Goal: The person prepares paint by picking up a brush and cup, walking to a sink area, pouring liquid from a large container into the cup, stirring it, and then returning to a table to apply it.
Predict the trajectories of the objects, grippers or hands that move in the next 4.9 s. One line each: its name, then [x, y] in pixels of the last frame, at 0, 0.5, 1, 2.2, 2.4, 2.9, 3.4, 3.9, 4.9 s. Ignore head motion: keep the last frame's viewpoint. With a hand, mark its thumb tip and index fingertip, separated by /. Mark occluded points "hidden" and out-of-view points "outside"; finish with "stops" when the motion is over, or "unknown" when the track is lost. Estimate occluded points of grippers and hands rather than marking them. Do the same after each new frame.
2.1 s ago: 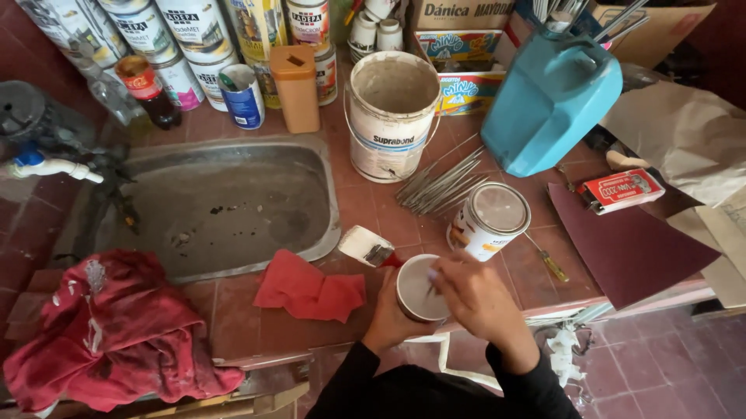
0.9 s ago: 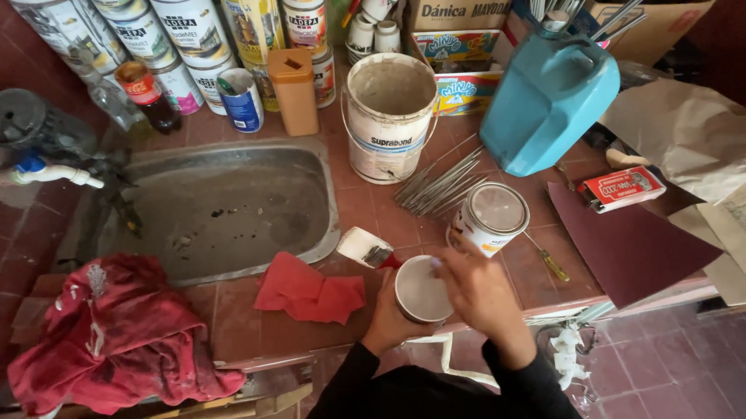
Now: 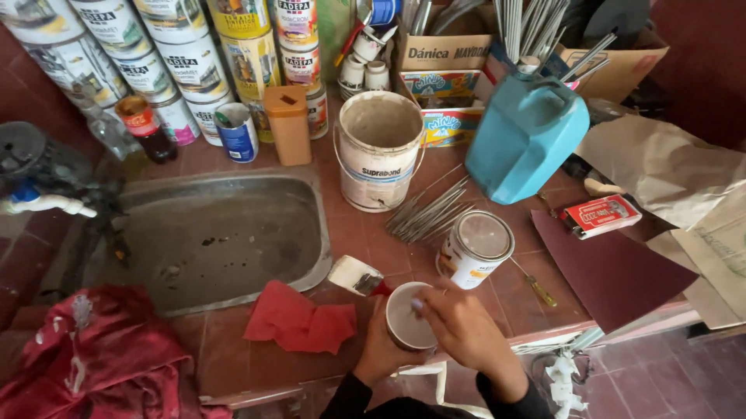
dark paper cup with white inside: [411, 318] [409, 275] stops
thin metal stirring rod: [417, 308] [419, 259] [425, 261] [413, 268] [419, 260] [428, 260] [422, 271] [417, 273] [411, 268]
left hand: [429, 350]/[405, 295] [430, 306]/[399, 266] stops
right hand: [423, 302]/[422, 309] [421, 255]/[427, 261] [426, 255]/[430, 261] [416, 261]/[418, 263] [422, 255]/[425, 259] [426, 257]/[429, 262] [420, 258]/[425, 264] stops

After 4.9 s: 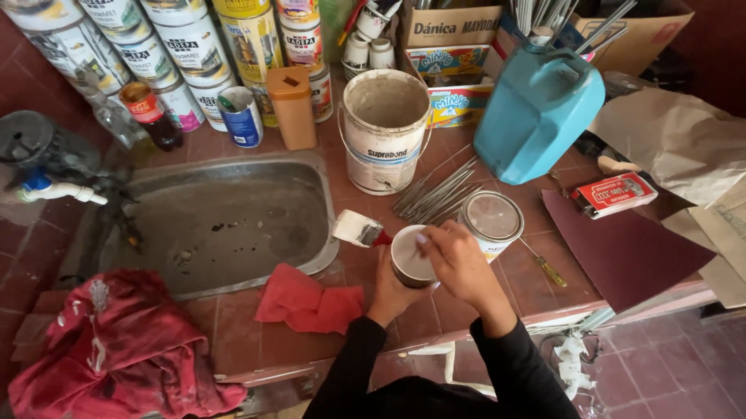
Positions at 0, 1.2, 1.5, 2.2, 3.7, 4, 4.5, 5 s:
thin metal stirring rod: [417, 250] [421, 252] [416, 245] [419, 242] [419, 245] [425, 239] [424, 250] [482, 232]
right hand: [423, 239]/[428, 248] [422, 244]/[425, 253] [422, 237]/[425, 244] [425, 238]/[425, 238] [425, 233]/[426, 241] [429, 234]/[433, 244] [427, 241]/[427, 250] [537, 213]/[515, 224]

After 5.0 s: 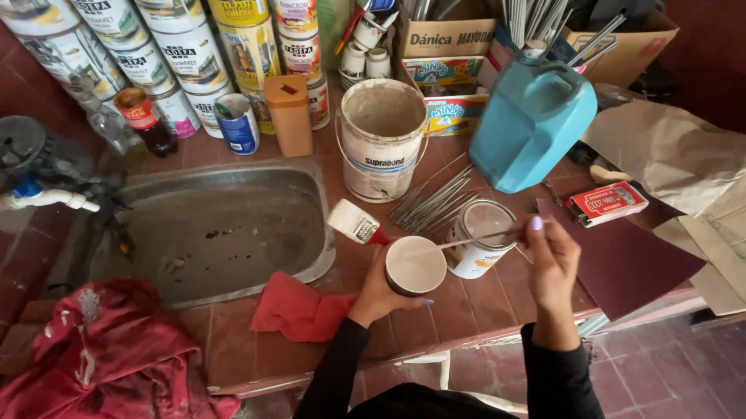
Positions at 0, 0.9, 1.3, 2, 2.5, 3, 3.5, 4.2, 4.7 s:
red-handled paintbrush: [373, 234] [329, 257] [369, 287] [436, 287] [410, 283] [421, 287] [425, 285] [404, 274] [417, 283]
thin metal stirring rod: [478, 239] [474, 249] [474, 247] [462, 245] [475, 256] [458, 246] [449, 252] [488, 251] [438, 247]
left hand: [426, 308]/[402, 243] [353, 298]/[349, 295] [375, 332]/[384, 328] [429, 335]/[436, 336] [404, 334]/[411, 330] [413, 336]/[420, 334] [412, 337]/[418, 333] [398, 329]/[404, 324] [412, 335]/[419, 332]
right hand: [532, 220]/[511, 230] [531, 233]/[511, 243] [547, 249]/[536, 253] [514, 264]/[508, 265] [529, 277]/[525, 276] [525, 271]/[515, 265] [517, 280]/[507, 272] [561, 280]/[550, 275] [504, 270]/[491, 267]

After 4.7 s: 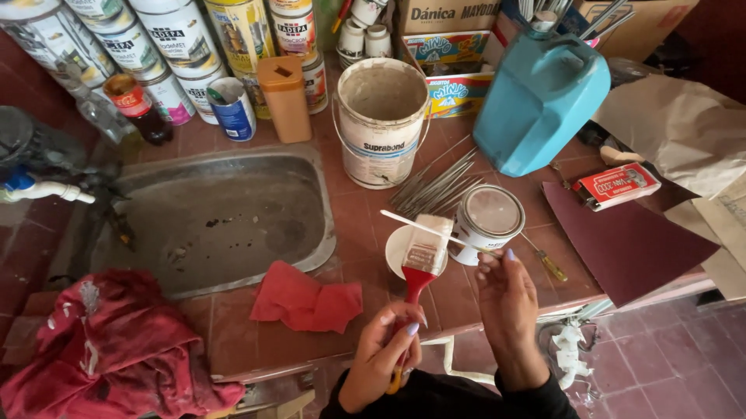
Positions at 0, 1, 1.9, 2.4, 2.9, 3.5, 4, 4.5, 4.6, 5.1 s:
red-handled paintbrush: [417, 275] [408, 268] [393, 264] [409, 275] [393, 273] [390, 273] [379, 272] [299, 304] [275, 322] outside
thin metal stirring rod: [441, 234] [448, 239] [494, 239] [436, 233] [470, 239] [484, 250] [480, 299] [429, 249] [383, 244] [169, 340]
left hand: [413, 325]/[421, 322] [405, 319]/[411, 316] [391, 315]/[399, 312] [409, 327]/[418, 328] [395, 324]/[404, 323] [390, 328]/[395, 324] [375, 327]/[384, 318] [317, 352]/[325, 346] [298, 371]/[305, 364] outside
right hand: [509, 257]/[496, 255] [524, 268]/[512, 258] [573, 274]/[561, 267] [508, 248]/[496, 247] [539, 258]/[528, 256] [568, 279]/[560, 270] [560, 322]/[539, 311] [535, 276]/[527, 259] [494, 262]/[484, 248] [269, 308]/[257, 303]

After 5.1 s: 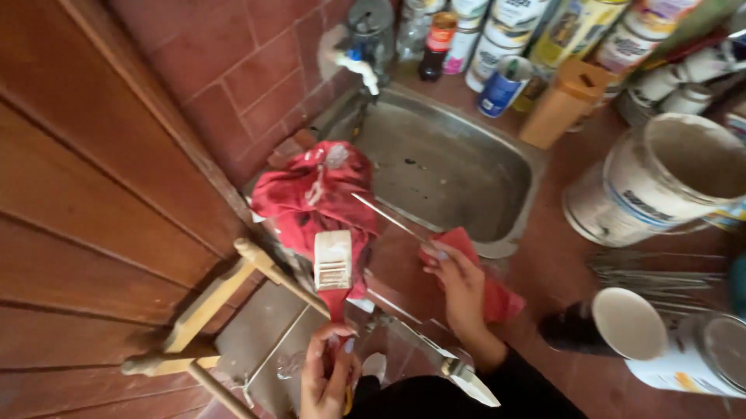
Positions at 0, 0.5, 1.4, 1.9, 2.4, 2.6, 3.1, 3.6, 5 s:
dark paper cup with white inside: [606, 326] [606, 326] [606, 326] [599, 321] [599, 397] outside outside hidden hidden
red-handled paintbrush: [333, 294] [311, 292] [638, 336] outside outside outside hidden hidden hidden
thin metal stirring rod: [395, 222] [332, 195] [442, 194] hidden hidden hidden hidden hidden hidden
left hand: [345, 347]/[349, 334] [331, 341]/[324, 337] outside/[659, 389] [586, 372]/[560, 276] outside/[595, 377] outside outside unknown
right hand: [443, 255]/[434, 244] [353, 247]/[349, 219] outside/[592, 415] outside outside outside unknown

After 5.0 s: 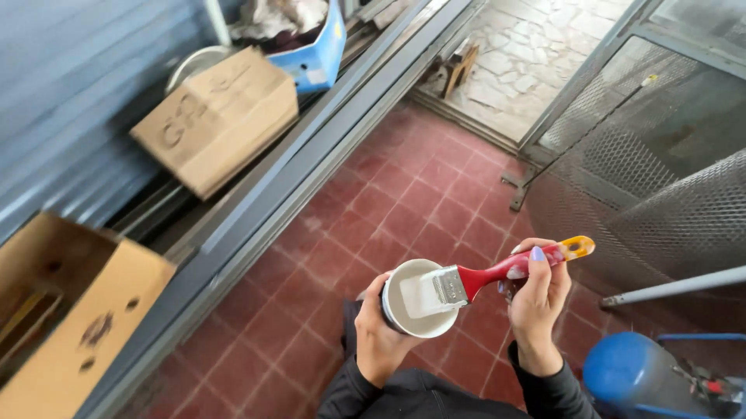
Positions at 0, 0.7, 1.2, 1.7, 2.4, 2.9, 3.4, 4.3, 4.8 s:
dark paper cup with white inside: [417, 299] [522, 11] outside outside outside outside outside outside outside
red-handled paintbrush: [469, 282] [556, 10] outside outside outside outside outside outside outside
left hand: [439, 328]/[392, 275] [525, 33]/[507, 7] outside outside outside outside outside outside outside
right hand: [538, 254]/[518, 254] outside/[587, 0] outside outside outside outside outside outside outside

